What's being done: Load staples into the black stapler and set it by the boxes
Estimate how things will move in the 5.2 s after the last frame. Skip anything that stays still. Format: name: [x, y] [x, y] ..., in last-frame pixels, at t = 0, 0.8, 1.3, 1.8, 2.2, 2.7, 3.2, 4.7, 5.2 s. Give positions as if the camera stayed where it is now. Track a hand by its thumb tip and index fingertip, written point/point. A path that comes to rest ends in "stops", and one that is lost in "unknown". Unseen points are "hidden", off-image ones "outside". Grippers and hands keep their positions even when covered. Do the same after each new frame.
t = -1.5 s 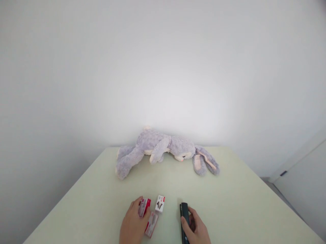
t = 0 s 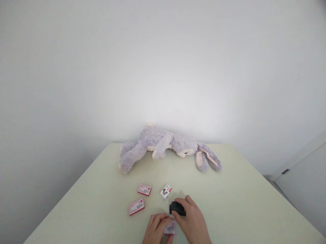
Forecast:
black stapler: [178, 209] [179, 210] [183, 209] [183, 209] [183, 209] [183, 209] [183, 209] [170, 208] [174, 207]
red and grey staple box: [170, 226] [168, 228] [171, 228] [177, 227] [171, 227] [167, 228] [167, 229] [176, 228] [141, 223]
left hand: [166, 234]/[170, 220] [157, 239]/[164, 220] [164, 241]/[167, 223] [166, 239]/[166, 223] [164, 236]/[166, 221] [165, 236]/[166, 220] [163, 239]/[165, 228] [177, 237]/[171, 216] [141, 226]/[140, 216]
right hand: [178, 211]/[175, 203] [204, 205]/[200, 202] [178, 224]/[179, 231] [184, 223]/[187, 229] [174, 215]/[171, 214] [165, 214]/[163, 216] [173, 236]/[168, 234] [173, 214]/[175, 209] [177, 213]/[177, 208]

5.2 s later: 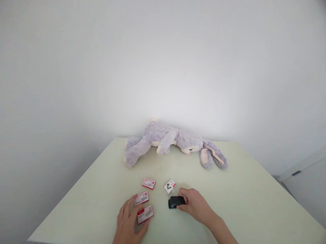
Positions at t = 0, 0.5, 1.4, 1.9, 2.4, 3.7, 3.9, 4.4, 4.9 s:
black stapler: [177, 202] [178, 202] [181, 205] [181, 202] [181, 187] [174, 202] [167, 204] [137, 201] [137, 200]
red and grey staple box: [145, 214] [151, 206] [149, 212] [157, 215] [165, 206] [164, 209] [160, 215] [130, 208] [127, 206]
pink and white staple box: [141, 199] [143, 201] [145, 205] hidden hidden hidden hidden hidden [120, 206]
pink and white staple box: [148, 183] [149, 184] [154, 190] [157, 192] [161, 187] [158, 189] [154, 192] [127, 188] [126, 188]
small white box with black picture: [170, 186] [170, 186] [170, 186] [170, 186] [170, 187] [165, 191] [161, 195] [133, 189] [132, 188]
left hand: [145, 218]/[145, 208] [152, 204]/[151, 187] [149, 214]/[151, 191] [159, 214]/[159, 194] [166, 202]/[162, 185] [164, 205]/[165, 189] [159, 209]/[160, 192] [130, 200]/[134, 187] [168, 210]/[169, 194]
right hand: [181, 208]/[181, 203] [182, 209]/[181, 203] [185, 211]/[184, 205] [186, 207]/[185, 203] [182, 188]/[184, 189] [172, 198]/[174, 202] [166, 203]/[167, 205] [136, 203]/[137, 199] [186, 210]/[184, 193]

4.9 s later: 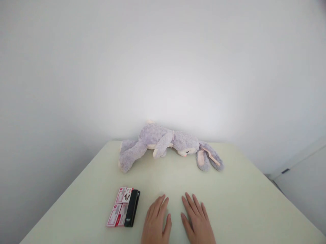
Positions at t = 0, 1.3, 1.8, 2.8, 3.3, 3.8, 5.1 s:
black stapler: [132, 207] [132, 207] [132, 207] [132, 207] [132, 206] [168, 203] [176, 198]
left hand: [166, 216]/[166, 199] [170, 213]/[169, 195] [170, 213]/[170, 195] [170, 213]/[169, 195] [173, 223]/[172, 211] [166, 225]/[167, 210] unknown

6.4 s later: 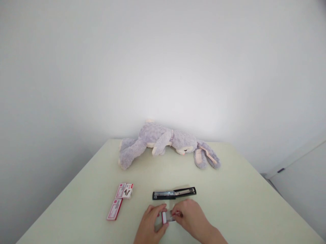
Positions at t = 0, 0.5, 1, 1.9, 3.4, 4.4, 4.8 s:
black stapler: [174, 194] [174, 194] [174, 194] [181, 203] [168, 207] [172, 205] [171, 204]
red and grey staple box: [170, 216] [176, 214] [177, 219] [175, 223] [175, 223] [165, 210] [164, 209]
left hand: [163, 226]/[167, 207] [165, 225]/[167, 207] [161, 210]/[163, 205] [169, 216]/[168, 207] [167, 215]/[166, 207] [161, 223]/[166, 193] [121, 208]/[110, 202]
right hand: [178, 216]/[174, 217] [187, 212]/[183, 213] [181, 228]/[176, 215] [172, 209]/[168, 211] [175, 212]/[172, 206] [172, 205]/[174, 208] [172, 205]/[174, 208]

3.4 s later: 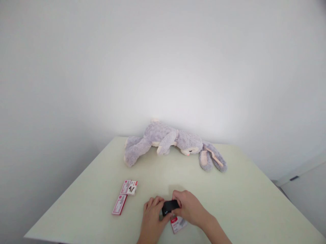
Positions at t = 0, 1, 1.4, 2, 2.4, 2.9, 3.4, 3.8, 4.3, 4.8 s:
red and grey staple box: [179, 223] [168, 209] [167, 209] [167, 209] hidden hidden hidden hidden hidden hidden
pink and white staple box: [119, 205] [119, 205] [119, 205] [155, 211] [169, 213] [168, 212] [168, 212] hidden hidden hidden
pink and white staple box: [125, 187] [125, 187] [125, 187] [125, 187] [125, 187] [123, 186] [143, 218] [169, 212] stops
small white box with black picture: [132, 187] [132, 187] [132, 187] [132, 187] [132, 187] [132, 187] [132, 187] [132, 187] [143, 188] [170, 194]
left hand: [170, 214]/[169, 206] [164, 222]/[169, 192] [126, 203]/[115, 197] [153, 222]/[157, 202] [171, 229]/[173, 207] [126, 186]/[131, 176] [141, 226]/[145, 208] [172, 228]/[176, 204] [143, 183]/[142, 186] [166, 191]/[168, 193]
right hand: [178, 212]/[175, 206] [175, 205]/[177, 208] [175, 205]/[177, 208] [175, 204]/[177, 208] [176, 208]/[177, 211] [176, 207]/[177, 210] [176, 206]/[177, 209] [176, 207]/[177, 207] [173, 232]/[181, 202] [175, 227]/[177, 202]

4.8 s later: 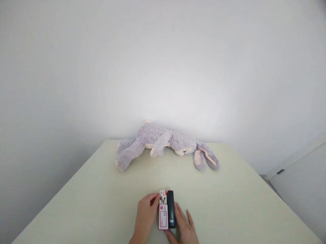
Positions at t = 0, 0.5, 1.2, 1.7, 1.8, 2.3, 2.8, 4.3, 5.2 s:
black stapler: [171, 209] [190, 203] [220, 196] stops
pink and white staple box: [164, 217] [184, 210] [215, 202] stops
small white box with black picture: [164, 197] [181, 192] [209, 186] stops
left hand: [160, 195]/[162, 197] [180, 199]/[184, 198] [211, 192]/[208, 191] [158, 213]/[161, 203] [157, 218]/[161, 202] [161, 218]/[160, 200] [160, 217]/[160, 199] [156, 217]/[158, 200] [158, 219]/[160, 201]
right hand: [170, 231]/[171, 205] [190, 222]/[189, 200] [222, 214]/[221, 193] [193, 232]/[191, 231] [181, 227]/[178, 210] [176, 218]/[176, 199] stops

